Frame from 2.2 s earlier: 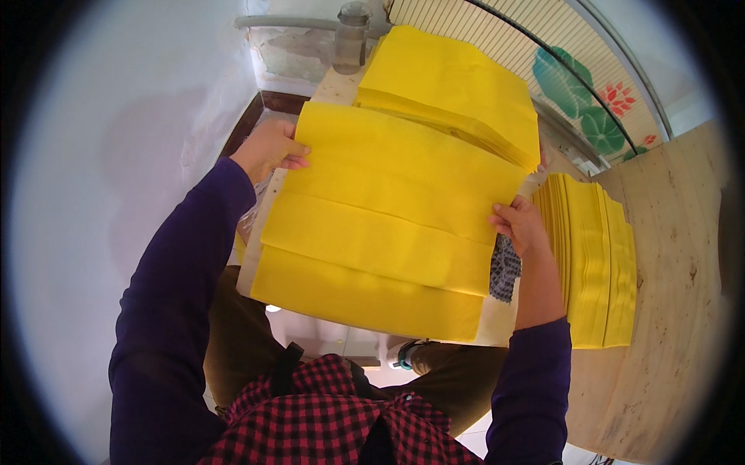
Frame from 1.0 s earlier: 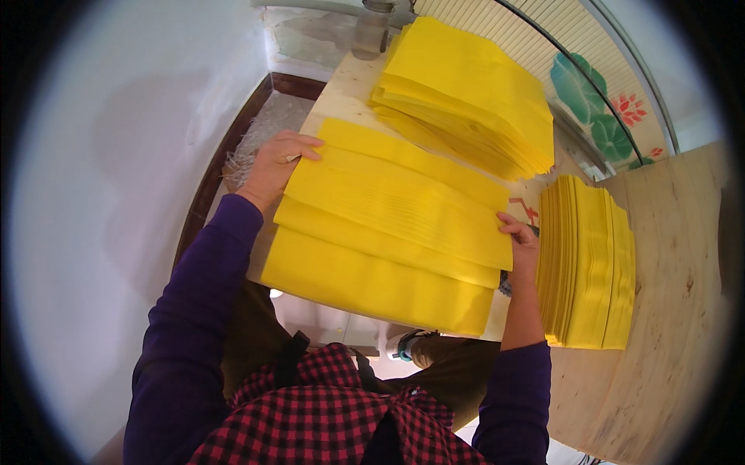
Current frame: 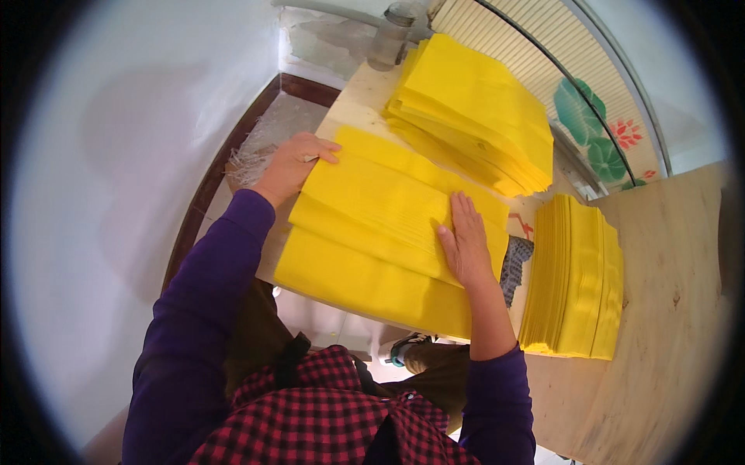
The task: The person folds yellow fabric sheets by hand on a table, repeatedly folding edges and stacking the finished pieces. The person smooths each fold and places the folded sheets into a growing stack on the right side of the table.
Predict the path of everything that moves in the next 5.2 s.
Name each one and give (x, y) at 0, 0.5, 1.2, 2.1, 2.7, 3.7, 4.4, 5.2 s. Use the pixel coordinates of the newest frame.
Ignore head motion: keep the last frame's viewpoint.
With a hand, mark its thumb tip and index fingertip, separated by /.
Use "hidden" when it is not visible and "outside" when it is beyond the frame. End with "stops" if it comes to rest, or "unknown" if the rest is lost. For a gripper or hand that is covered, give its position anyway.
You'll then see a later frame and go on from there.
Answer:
folded yellow fabric sheets: (402, 207) (401, 206) (402, 208) (404, 214) (408, 214) (407, 214) (430, 218) (472, 276)
left hand: (328, 163)/(332, 159) (303, 144)/(319, 139) (421, 210)/(409, 173) unknown
right hand: (440, 225)/(456, 193) (428, 233)/(449, 200) (423, 229)/(446, 198) (391, 204)/(425, 182) (461, 240)/(492, 227) (452, 206)/(458, 197) (485, 216)/(485, 206) (511, 330)/(509, 321)

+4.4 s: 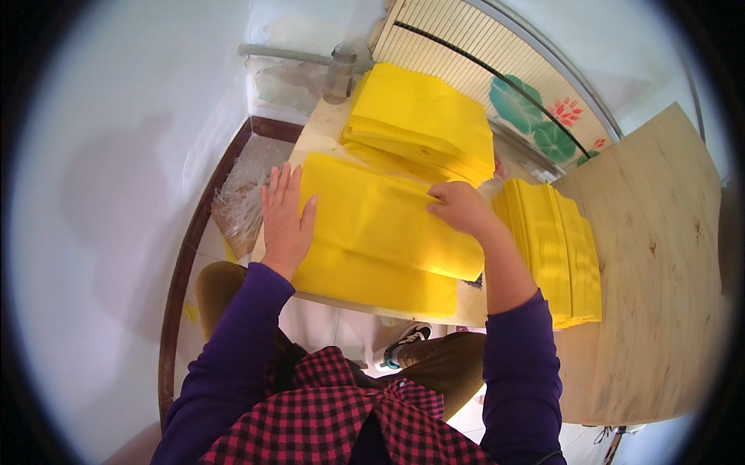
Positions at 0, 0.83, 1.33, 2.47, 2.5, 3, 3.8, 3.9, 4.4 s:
folded yellow fabric sheets: (387, 216) (401, 246) (450, 242) (585, 256) (582, 256) (563, 263) stops
left hand: (312, 201)/(297, 169) (365, 235)/(388, 213) (482, 233)/(486, 217) (611, 220)/(610, 217) (607, 221)/(606, 218) (586, 224)/(582, 220) (586, 217)/(577, 208) (585, 216)/(578, 208) (600, 215)/(593, 192)
right hand: (432, 206)/(432, 199) (475, 295)/(471, 289) (513, 341)/(514, 329) (614, 305)/(615, 305) (612, 304)/(613, 305) (598, 305)/(601, 305) (595, 309)/(598, 307) (595, 309)/(598, 307) (605, 321)/(608, 318)

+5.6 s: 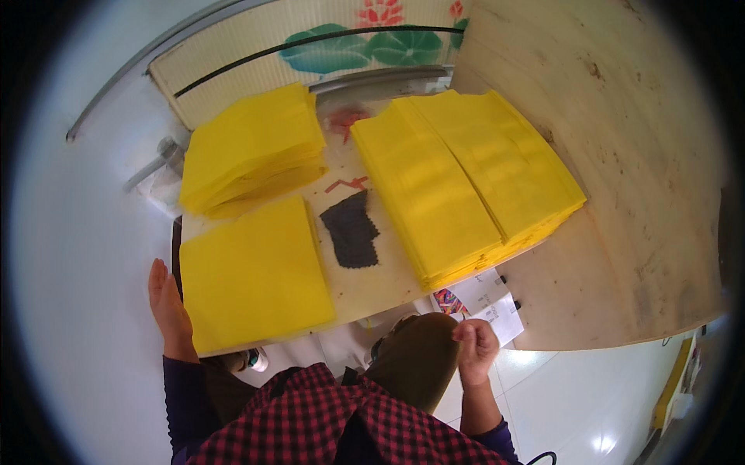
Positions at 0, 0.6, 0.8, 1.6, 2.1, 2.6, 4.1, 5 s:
left hand: (166, 277)/(157, 260) (154, 336)/(147, 323) (157, 330)/(151, 317) (222, 272)/(219, 257) (235, 276)/(234, 261) (231, 283)/(232, 271) (186, 346)/(183, 346) (194, 356)/(190, 348)
right hand: (465, 323)/(458, 325) (356, 241)/(360, 235) (360, 232)/(367, 238) (406, 333)/(441, 312) (414, 332)/(449, 314) (412, 330)/(444, 312) (398, 349)/(423, 324) (368, 231)/(375, 225)

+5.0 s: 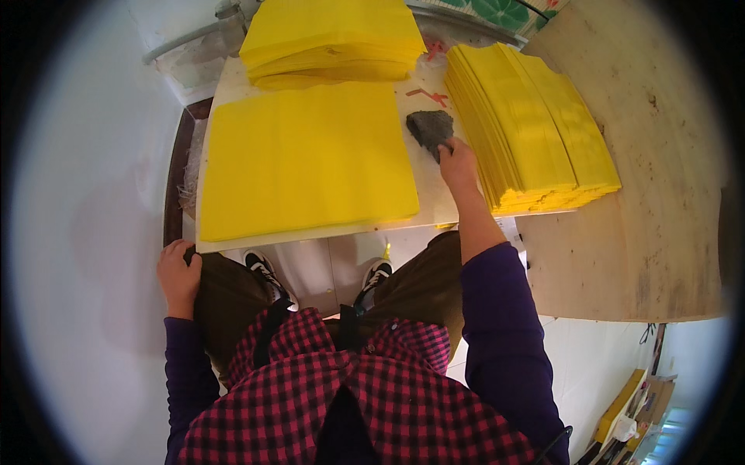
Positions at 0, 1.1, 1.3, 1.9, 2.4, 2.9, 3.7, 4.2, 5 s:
gray patterned cloth: (430, 130) (427, 123) (427, 117) (425, 99) stops
left hand: (192, 256)/(188, 245) (190, 262)/(186, 253) (189, 264)/(185, 255) (187, 262)/(182, 248) (196, 237)/(190, 218) (211, 196)/(213, 183) (204, 215)/(205, 204) (225, 211)/(222, 198) (209, 200)/(210, 190)
right hand: (439, 145)/(444, 143) (413, 149)/(417, 126) (410, 143)/(414, 123) (424, 125)/(427, 109) (408, 178)/(413, 160) (405, 180)/(415, 162) (404, 182)/(401, 168) (378, 198)/(375, 180) (382, 179)/(379, 166)

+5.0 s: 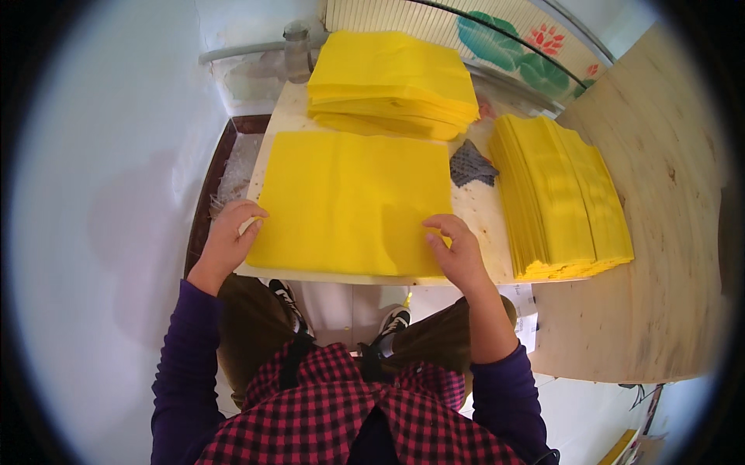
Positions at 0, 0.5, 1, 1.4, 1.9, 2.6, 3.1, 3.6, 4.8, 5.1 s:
left hand: (258, 224)/(261, 215) (279, 173)/(283, 165) (274, 171)/(279, 163) (272, 186)/(278, 179) (271, 200)/(277, 191) (266, 220)/(272, 211) (265, 217)/(268, 208) (264, 224)/(267, 218) (258, 228)/(264, 216) (260, 242)/(265, 221)
right hand: (429, 238)/(427, 225) (434, 179)/(436, 168) (432, 181)/(435, 172) (435, 199)/(436, 188) (435, 203)/(436, 191) (446, 216)/(445, 204) (445, 222)/(445, 210) (443, 234)/(442, 220) (449, 237)/(450, 221) (454, 252)/(457, 234)

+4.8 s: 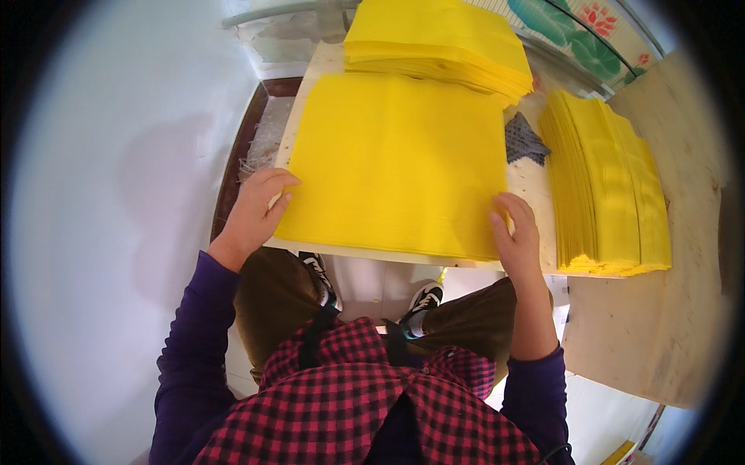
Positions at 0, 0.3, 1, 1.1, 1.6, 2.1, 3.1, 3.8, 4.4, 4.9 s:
left hand: (286, 195)/(293, 182) (288, 210)/(294, 188) (287, 213)/(293, 193) (287, 214)/(293, 194) (289, 216)/(292, 197) (290, 216)/(292, 200) (370, 215)/(379, 187) (417, 222)/(426, 195) stops
right hand: (496, 217)/(498, 199) (500, 234)/(505, 215) (485, 236)/(490, 212) (485, 237)/(491, 213) (486, 238)/(491, 215) (488, 237)/(492, 215) (511, 248)/(511, 225) (606, 390)/(609, 366) unknown

